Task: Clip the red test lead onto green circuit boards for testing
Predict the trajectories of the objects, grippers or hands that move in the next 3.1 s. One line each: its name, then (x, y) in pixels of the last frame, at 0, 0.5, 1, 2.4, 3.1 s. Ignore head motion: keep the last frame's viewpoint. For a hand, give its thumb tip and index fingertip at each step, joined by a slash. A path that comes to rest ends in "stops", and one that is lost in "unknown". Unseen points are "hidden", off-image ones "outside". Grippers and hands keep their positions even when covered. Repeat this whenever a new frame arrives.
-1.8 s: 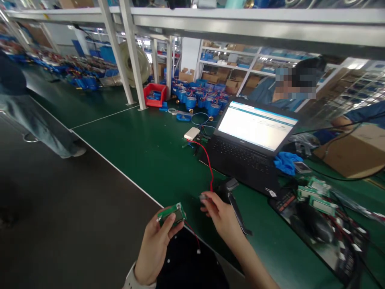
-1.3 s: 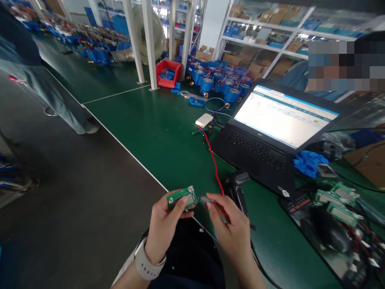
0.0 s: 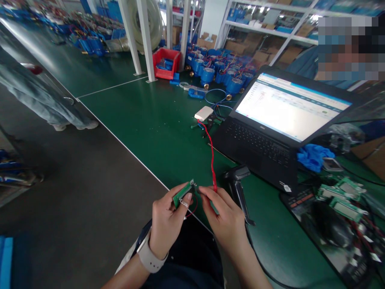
red test lead with clip: (213, 159) (214, 159) (217, 154) (216, 153) (216, 151)
left hand: (190, 196)/(189, 185) (193, 195)/(193, 184) (188, 186)/(188, 181) (189, 190)/(188, 181) (189, 189)/(187, 180)
right hand: (205, 197)/(198, 190) (206, 197)/(200, 189) (206, 192)/(204, 187) (201, 190)/(199, 186) (202, 188)/(199, 185)

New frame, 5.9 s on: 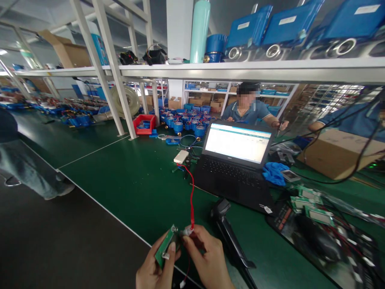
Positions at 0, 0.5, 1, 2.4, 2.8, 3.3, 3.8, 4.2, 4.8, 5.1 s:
red test lead with clip: (192, 193) (192, 191) (192, 193) (205, 198) (205, 198) (205, 198) (205, 198) (205, 187) (205, 187) (208, 189)
green circuit board with wire: (166, 246) hidden hidden (330, 197) hidden hidden hidden hidden hidden hidden
green circuit board with wire: hidden hidden hidden hidden hidden hidden (150, 178) (125, 227) (167, 231) (174, 235)
right hand: (185, 237)/(182, 236) (185, 237)/(181, 234) (185, 236)/(181, 234) (348, 197)/(348, 209) unknown

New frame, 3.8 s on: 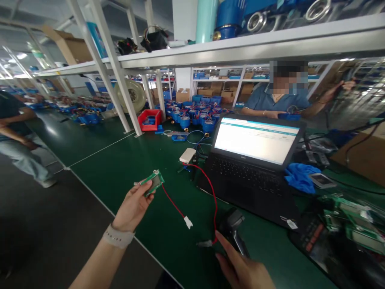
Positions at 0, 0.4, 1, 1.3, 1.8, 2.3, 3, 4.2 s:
red test lead with clip: (215, 199) (213, 190) (212, 190) (216, 194) (213, 196) (211, 195) (210, 196) (207, 195)
green circuit board with wire: (150, 183) (116, 248) (165, 252) (174, 255) (173, 253) (181, 256) stops
left hand: (153, 180)/(151, 180) (120, 250)/(127, 235) (163, 252)/(161, 248) (178, 254)/(175, 251) (177, 254)/(175, 249) (186, 265)/(185, 254) (185, 264)/(184, 252) (188, 264)/(187, 250)

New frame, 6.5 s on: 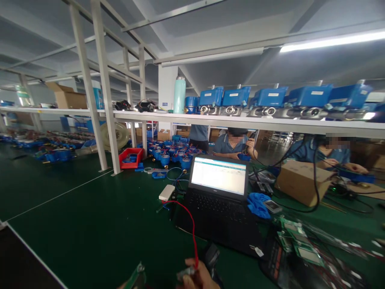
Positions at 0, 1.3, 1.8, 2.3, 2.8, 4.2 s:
red test lead with clip: hidden (200, 223) (200, 223) (200, 223) (192, 232) (184, 242)

